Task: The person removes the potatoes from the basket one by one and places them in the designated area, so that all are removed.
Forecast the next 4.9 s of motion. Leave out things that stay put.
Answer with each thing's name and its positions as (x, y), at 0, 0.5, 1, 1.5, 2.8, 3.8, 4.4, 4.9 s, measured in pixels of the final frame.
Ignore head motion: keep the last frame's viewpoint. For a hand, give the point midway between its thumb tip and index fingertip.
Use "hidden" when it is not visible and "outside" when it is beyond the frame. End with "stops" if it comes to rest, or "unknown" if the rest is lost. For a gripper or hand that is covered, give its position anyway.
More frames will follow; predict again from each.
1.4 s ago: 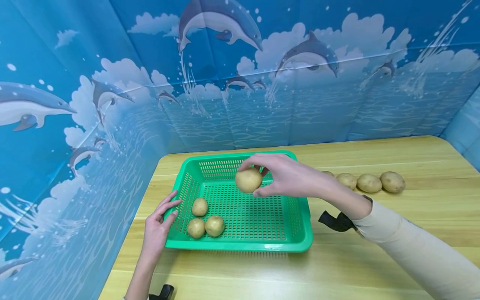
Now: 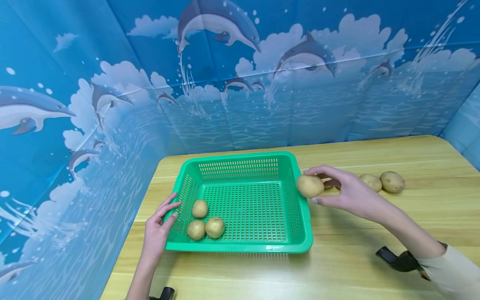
oval yellow potato: (310, 186) (324, 196) (329, 203) (329, 201) (329, 197) (326, 200) stops
right hand: (316, 188) (330, 196) (334, 202) (335, 200) (338, 197) (319, 179) (296, 185) (276, 196)

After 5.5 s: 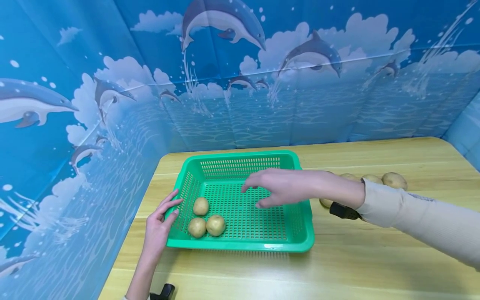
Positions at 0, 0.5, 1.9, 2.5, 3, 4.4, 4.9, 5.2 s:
round yellow potato: (216, 225) (216, 225) (215, 225) (215, 224) (215, 217) (216, 193) (225, 190) (232, 188)
right hand: (255, 201) (232, 190) (221, 224) (224, 225) (223, 218) (223, 196) (232, 193) (239, 190)

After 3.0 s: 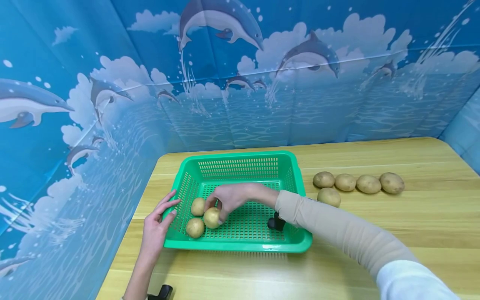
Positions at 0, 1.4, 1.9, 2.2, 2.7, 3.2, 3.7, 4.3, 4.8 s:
round yellow potato: (213, 217) (214, 194) (223, 191) (230, 189) (247, 188) (262, 188) (277, 192) (294, 191) (309, 193)
right hand: (220, 219) (220, 196) (230, 194) (236, 191) (254, 189) (269, 190) (285, 193) (303, 192) (318, 192)

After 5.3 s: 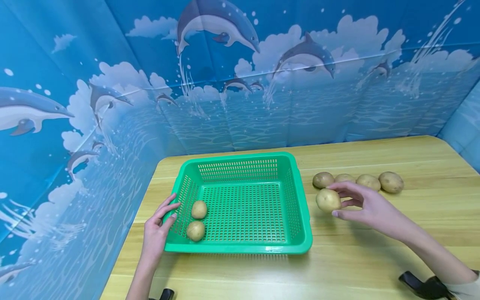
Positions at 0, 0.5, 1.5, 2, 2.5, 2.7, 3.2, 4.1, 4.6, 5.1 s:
round yellow potato: (328, 200) (345, 207) (354, 203) (352, 200) (352, 198) stops
right hand: (336, 199) (353, 206) (361, 200) (360, 198) (360, 195) (360, 195) (363, 194) (331, 185) (307, 188) (287, 194)

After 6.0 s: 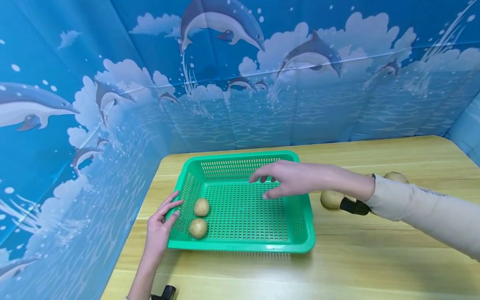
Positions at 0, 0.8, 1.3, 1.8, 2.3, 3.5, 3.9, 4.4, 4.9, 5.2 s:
right hand: (262, 191) (239, 179) (226, 178) (215, 185) (211, 198) (208, 208) (210, 209) (210, 211) (211, 210) (209, 204)

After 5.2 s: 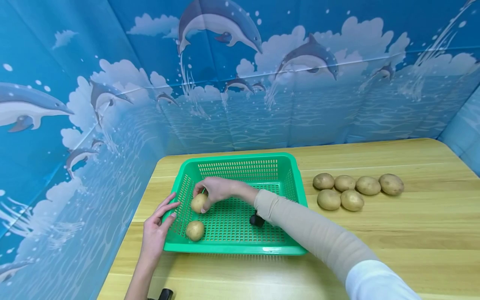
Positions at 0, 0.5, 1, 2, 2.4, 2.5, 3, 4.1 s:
small oval yellow potato: (199, 203) (195, 196) (195, 191) (202, 184) (209, 183) (210, 182) (222, 180) (270, 177)
right hand: (206, 206) (202, 198) (200, 194) (207, 189) (212, 188) (214, 188) (227, 185) (274, 182)

